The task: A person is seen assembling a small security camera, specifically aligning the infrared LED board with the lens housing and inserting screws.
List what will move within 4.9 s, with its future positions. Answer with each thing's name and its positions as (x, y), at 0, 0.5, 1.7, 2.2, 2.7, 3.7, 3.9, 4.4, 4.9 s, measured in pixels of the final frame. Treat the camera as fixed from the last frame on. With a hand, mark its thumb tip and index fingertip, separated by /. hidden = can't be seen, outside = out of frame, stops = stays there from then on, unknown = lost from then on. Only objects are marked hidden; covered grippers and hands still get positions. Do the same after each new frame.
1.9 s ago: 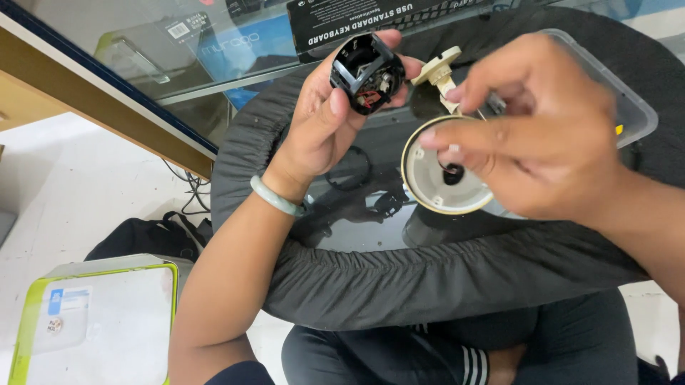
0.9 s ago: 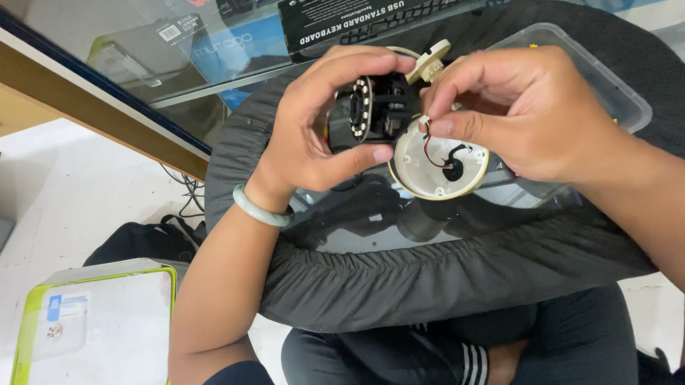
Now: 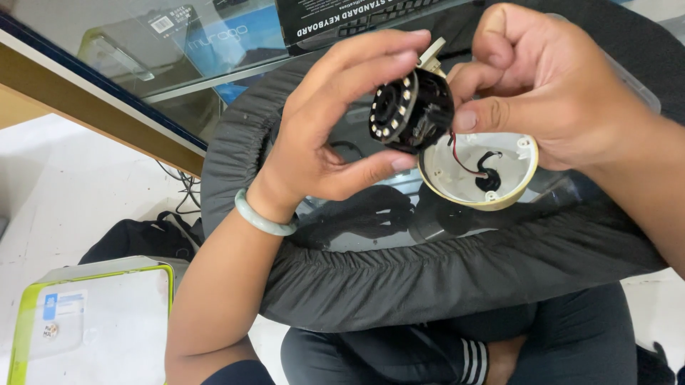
black camera module with infrared LED ring: (412, 111) (408, 91) (416, 119) (417, 116) (417, 118) (418, 119) (417, 115) (384, 61) (415, 73)
cream camera housing with mount and wires: (478, 163) (478, 174) (453, 191) (454, 190) (455, 188) (447, 188) (446, 187) (443, 182) (425, 207)
left hand: (412, 157)/(407, 58) (393, 130)/(397, 52) (388, 137)/(396, 122) (390, 142)/(418, 120) (386, 142)/(424, 121) (377, 142)/(432, 122) (393, 152)/(429, 101) (369, 102)/(380, 14) (406, 104)/(408, 31)
right hand: (460, 123)/(502, 68) (462, 125)/(544, 82) (440, 152)/(530, 115) (446, 147)/(532, 116) (452, 141)/(524, 113) (448, 146)/(517, 118) (447, 142)/(502, 111) (436, 138)/(455, 132) (407, 191)/(414, 178)

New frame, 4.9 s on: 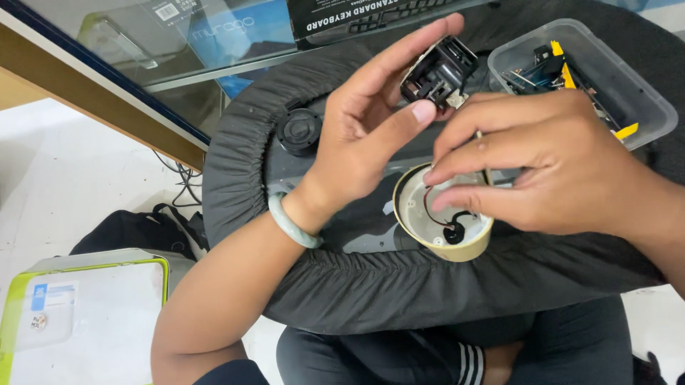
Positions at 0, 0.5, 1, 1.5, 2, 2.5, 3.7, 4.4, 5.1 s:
black camera module with infrared LED ring: (440, 73) (421, 66) (429, 83) (420, 73) (425, 76) (434, 78) (445, 97) (451, 128) (445, 123)
cream camera housing with mount and wires: (443, 212) (452, 154) (440, 179) (448, 172) (455, 163) (461, 164) (462, 181) (458, 191) (460, 182)
left hand: (428, 104)/(435, 28) (411, 110)/(390, 23) (421, 120)/(355, 29) (418, 106)/(357, 32) (424, 112)/(370, 39) (423, 115)/(371, 31) (429, 141)/(435, 58) (428, 154)/(444, 121) (429, 149)/(447, 107)
right hand: (425, 195)/(433, 181) (475, 183)/(463, 180) (453, 192)/(443, 177) (428, 153)/(430, 149) (444, 124)/(460, 117) (461, 116)/(470, 120) (475, 128)/(473, 129) (475, 151)/(469, 138) (476, 147)/(463, 143)

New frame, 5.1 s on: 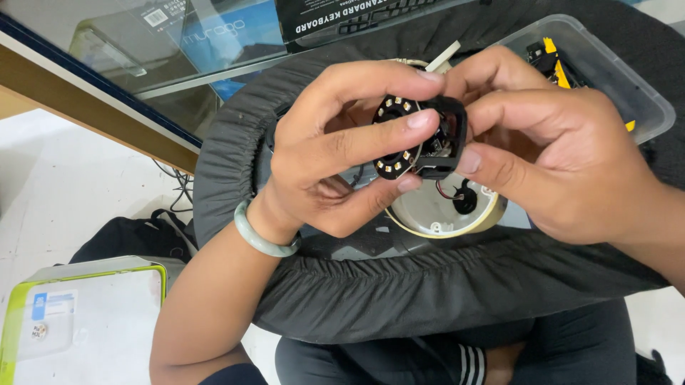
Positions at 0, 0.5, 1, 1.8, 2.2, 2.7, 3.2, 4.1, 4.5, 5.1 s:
black camera module with infrared LED ring: (423, 138) (426, 146) (432, 146) (426, 125) (441, 125) (448, 130) (447, 127) (433, 142) (432, 150) (429, 163)
left hand: (409, 163)/(422, 123) (417, 158)/(436, 142) (419, 181)/(435, 131) (405, 170)/(416, 69) (415, 166)/(436, 70) (422, 170)/(444, 80) (427, 168)/(441, 81) (418, 165)/(444, 137) (418, 171)/(442, 142) (392, 172)/(440, 162)
right hand: (460, 159)/(448, 154) (458, 158)/(450, 150) (466, 159)/(458, 157) (466, 157)/(464, 154) (469, 157)/(467, 154) (467, 150)/(469, 151) (468, 149)/(466, 151) (463, 160)/(462, 162) (466, 167)/(460, 160) (464, 176)/(453, 170)

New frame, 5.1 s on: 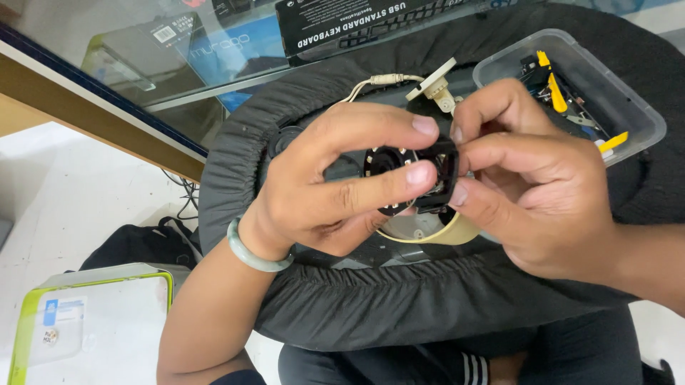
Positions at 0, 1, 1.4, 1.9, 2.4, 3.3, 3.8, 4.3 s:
black camera module with infrared LED ring: (414, 176) (409, 197) (411, 194) (408, 181) (413, 190) (417, 199) stops
cream camera housing with mount and wires: (430, 214) (441, 209) (436, 216) (428, 219) (435, 217) (446, 223) stops
left hand: (380, 184)/(424, 176) (392, 227)/(401, 238) (383, 216)/(406, 210) (368, 198)/(419, 198) (364, 199)/(402, 206) (391, 227)/(407, 228) (409, 233)/(410, 235) (398, 235)/(415, 234)
right hand: (452, 187)/(443, 180) (450, 221)/(447, 207) (444, 210)/(451, 206) (448, 211)/(459, 187) (456, 209)/(503, 183) (464, 223)/(568, 201) (466, 221)/(568, 203) (469, 215)/(576, 188)

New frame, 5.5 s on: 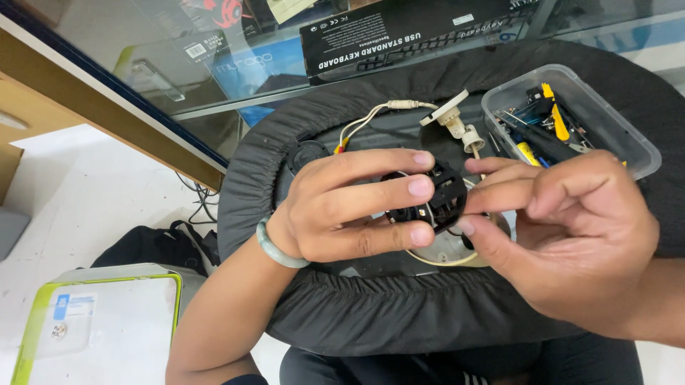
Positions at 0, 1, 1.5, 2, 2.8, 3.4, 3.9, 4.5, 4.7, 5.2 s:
black camera module with infrared LED ring: (428, 199) (390, 118) (405, 123) (412, 127) (410, 123) (395, 120) (417, 168) (427, 199) (431, 212) (428, 227)
cream camera housing with mount and wires: (452, 230) (426, 232) (426, 222) (431, 228) (436, 220) (495, 136) (476, 214) (491, 195) (488, 190) (500, 190)
left hand: (415, 224)/(427, 222) (368, 145)/(372, 75) (374, 142)/(391, 98) (388, 154)/(388, 106) (399, 162)/(373, 97) (386, 157)/(366, 102) (405, 194)/(381, 174) (416, 217)/(392, 222) (420, 230)/(399, 243) (414, 246)/(401, 264)
right hand: (469, 221)/(541, 208) (436, 229)/(436, 198) (440, 223)/(439, 211) (443, 222)/(443, 213) (447, 194)/(454, 183) (548, 139)/(518, 141) (489, 167)/(475, 171) (517, 208)/(489, 184) (512, 207)/(488, 185) (509, 213)/(536, 210)

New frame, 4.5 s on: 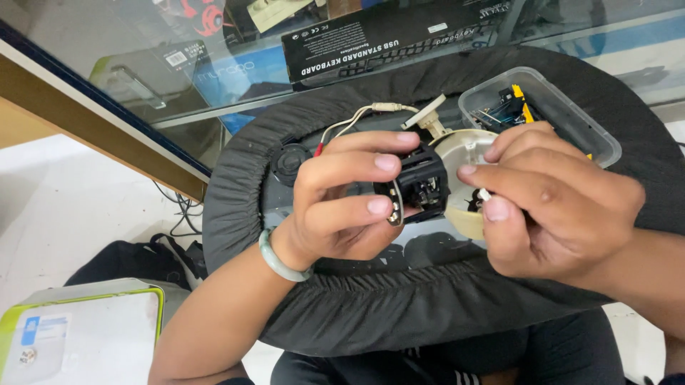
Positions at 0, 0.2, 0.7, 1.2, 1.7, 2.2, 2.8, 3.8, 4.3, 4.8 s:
black camera module with infrared LED ring: (414, 186) (418, 199) (416, 214) (419, 213) (415, 222) (409, 199) (423, 164) (443, 197) (437, 195) (430, 177)
cream camera housing with mount and wires: (473, 182) (470, 177) (480, 177) (471, 202) (511, 172) (497, 164) (537, 150) (506, 159) (517, 162) (514, 165)
left hand: (404, 206)/(382, 207) (408, 219)/(390, 227) (403, 235)/(392, 248) (404, 235)/(393, 241) (396, 244)/(403, 242) (397, 225)/(392, 175) (399, 184)/(421, 117) (434, 235)/(418, 192) (442, 251)/(410, 176) (419, 222)/(411, 141)
right hand: (497, 191)/(470, 173) (493, 191)/(469, 173) (490, 198)/(515, 194) (507, 188)/(508, 182) (508, 215)/(519, 201) (500, 197)/(502, 185) (494, 190)/(504, 171) (480, 203)/(489, 186) (492, 201)/(508, 188) (473, 206)/(483, 194)

